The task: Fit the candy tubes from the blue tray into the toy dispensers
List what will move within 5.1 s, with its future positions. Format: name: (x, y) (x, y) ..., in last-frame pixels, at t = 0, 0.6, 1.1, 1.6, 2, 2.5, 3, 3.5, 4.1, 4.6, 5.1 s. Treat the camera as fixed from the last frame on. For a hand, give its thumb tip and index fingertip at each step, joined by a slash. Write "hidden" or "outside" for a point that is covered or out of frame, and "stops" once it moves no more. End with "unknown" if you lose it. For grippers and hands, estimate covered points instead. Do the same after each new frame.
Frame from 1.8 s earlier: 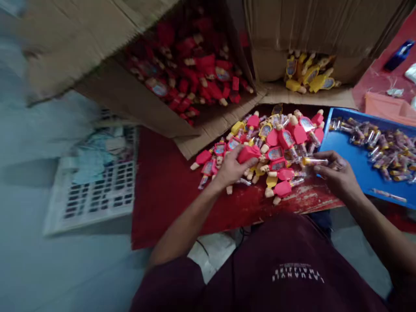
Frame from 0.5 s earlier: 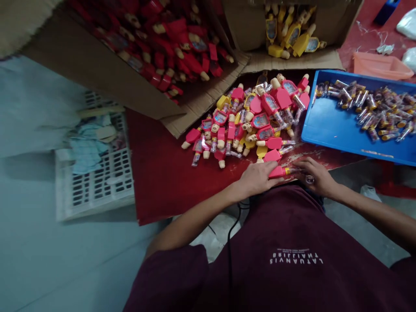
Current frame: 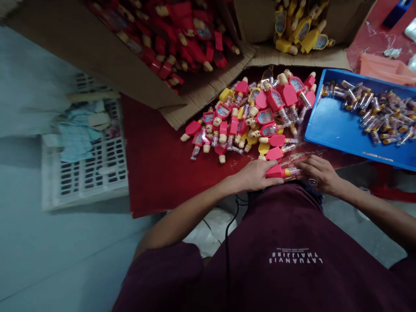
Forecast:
red toy dispenser: (275, 172) (272, 173) (273, 181) (271, 165) (270, 158) (274, 162) (263, 157) (268, 162) (249, 133) (220, 98) (220, 98)
clear candy tube with yellow cap: (292, 172) (289, 172) (283, 177) (284, 165) (283, 158) (280, 159) (271, 154) (275, 159) (261, 124) hidden hidden
clear candy tube with yellow cap: (313, 181) (306, 183) (301, 177) (300, 165) (299, 157) (294, 152) (291, 151) (289, 149) (294, 125) (297, 113) (291, 99)
left hand: (196, 181)/(189, 172) (190, 183)/(186, 173) (190, 187)/(186, 178) (193, 182)/(188, 172) (188, 174)/(184, 163) (185, 177)/(185, 169) (186, 176)/(188, 173) (185, 179)/(181, 168) (168, 150)/(161, 144) (129, 93)/(122, 92) (118, 47)/(116, 51)
right hand: (211, 178)/(205, 168) (205, 179)/(201, 172) (202, 179)/(203, 182) (207, 180)/(197, 172) (198, 166)/(197, 163) (193, 167)/(199, 173) (202, 172)/(191, 167) (194, 170)/(194, 171) (196, 149)/(194, 137) (211, 140)/(214, 141) (217, 132)/(216, 126)

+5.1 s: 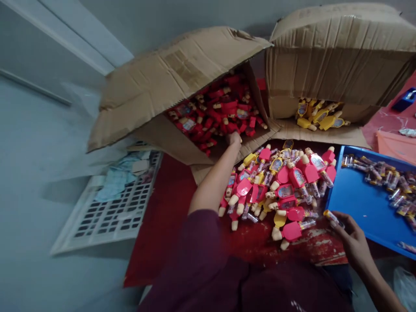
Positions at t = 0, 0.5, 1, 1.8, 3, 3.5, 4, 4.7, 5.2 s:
clear candy tube with yellow cap: (333, 218) (324, 232) (387, 310) outside (188, 201) hidden hidden (237, 210) (237, 210)
red toy dispenser: hidden (288, 222) (331, 272) (343, 300) (182, 222) (226, 199) stops
red toy dispenser: hidden hidden hidden hidden hidden hidden hidden (298, 236) (309, 257)
clear candy tube with yellow cap: hidden hidden hidden hidden hidden hidden (396, 202) (355, 288) outside
left hand: (155, 133)/(152, 134) (194, 235)/(190, 214) (224, 284)/(217, 249) (222, 298)/(221, 271) (138, 202)/(135, 192) (138, 157)/(133, 153) unknown
right hand: (244, 225)/(243, 215) (222, 233)/(219, 220) (250, 286)/(244, 273) (240, 284)/(249, 306) (360, 223)/(353, 225) unknown

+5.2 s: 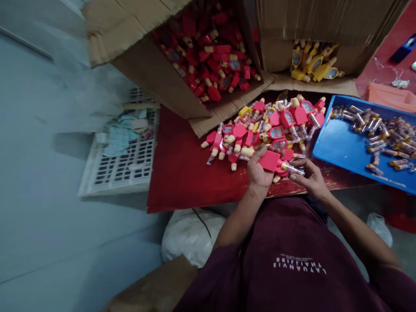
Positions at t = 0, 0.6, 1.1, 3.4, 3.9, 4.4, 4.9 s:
red toy dispenser: (270, 160) (271, 169) (261, 163) (214, 134) stops
clear candy tube with yellow cap: (293, 169) (290, 180) (278, 171) hidden hidden hidden hidden
red toy dispenser: hidden hidden hidden hidden (248, 140) (271, 180) (276, 187)
clear candy tube with yellow cap: hidden hidden hidden hidden (274, 147) (285, 176) (287, 186)
left hand: (178, 148)/(180, 151) (185, 157)/(183, 156) (178, 151)/(176, 151) (134, 94)/(134, 96) (186, 139)/(180, 133) (204, 189)/(198, 176) (199, 194)/(196, 181)

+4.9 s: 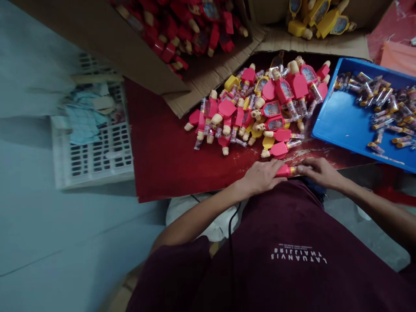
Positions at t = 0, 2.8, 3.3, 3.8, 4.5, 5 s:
red toy dispenser: hidden (297, 121) (307, 160) (305, 174) (286, 162) (278, 85)
clear candy tube with yellow cap: hidden (386, 118) (343, 154) (326, 172) (307, 161) (296, 93)
clear candy tube with yellow cap: hidden (410, 130) (382, 165) (360, 194) hidden hidden
left hand: (197, 179)/(194, 165) (194, 102)/(189, 103) (208, 165)/(199, 153) (195, 168)/(198, 163) (193, 170)/(188, 160) (122, 66)/(127, 64)
right hand: (209, 170)/(212, 175) (264, 104)/(263, 102) (224, 158)/(221, 148) (218, 156)/(221, 171) (208, 169)/(205, 163) (183, 108)/(183, 115)

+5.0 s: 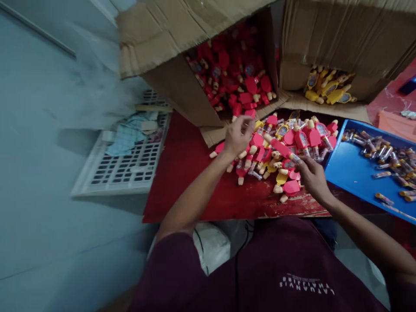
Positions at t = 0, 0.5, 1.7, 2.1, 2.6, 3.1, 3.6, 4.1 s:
red toy dispenser: (281, 148) (261, 152) stops
clear candy tube with yellow cap: (296, 159) (263, 167) stops
red toy dispenser: (250, 114) (251, 114) (302, 223) (305, 229) (310, 232) (309, 239) (308, 240) (302, 238)
clear candy tube with yellow cap: hidden (283, 168) (326, 223) (326, 231) (325, 233) (327, 241) stops
left hand: (165, 126)/(167, 123) (165, 120)/(161, 114) (214, 217)/(211, 203) (206, 220)/(210, 204) (205, 210)/(211, 202) (205, 216)/(212, 206) (206, 224)/(211, 210) (215, 232)/(213, 221)
right hand: (207, 160)/(204, 162) (183, 171)/(180, 161) (229, 213)/(226, 202) (228, 214)/(226, 208) (228, 207)/(231, 216) (224, 207)/(227, 221) (232, 224)/(226, 215) (232, 229)/(225, 219)

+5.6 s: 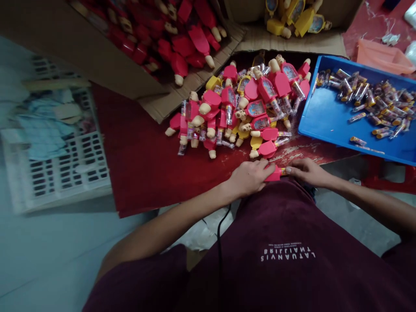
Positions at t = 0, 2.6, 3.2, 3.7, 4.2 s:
red toy dispenser: (272, 174) (230, 78) stops
clear candy tube with yellow cap: (288, 171) (237, 67) stops
red toy dispenser: (179, 65) hidden (273, 133) (278, 152) (274, 142)
clear candy tube with yellow cap: hidden (311, 69) (298, 127) (299, 146) (294, 138)
clear candy tube with yellow cap: hidden (327, 72) (320, 125) (316, 151) (312, 146)
right hand: (196, 172)/(201, 177) (245, 101)/(248, 93) (199, 146)/(198, 138) (202, 158)/(201, 152) (199, 151)/(197, 144)

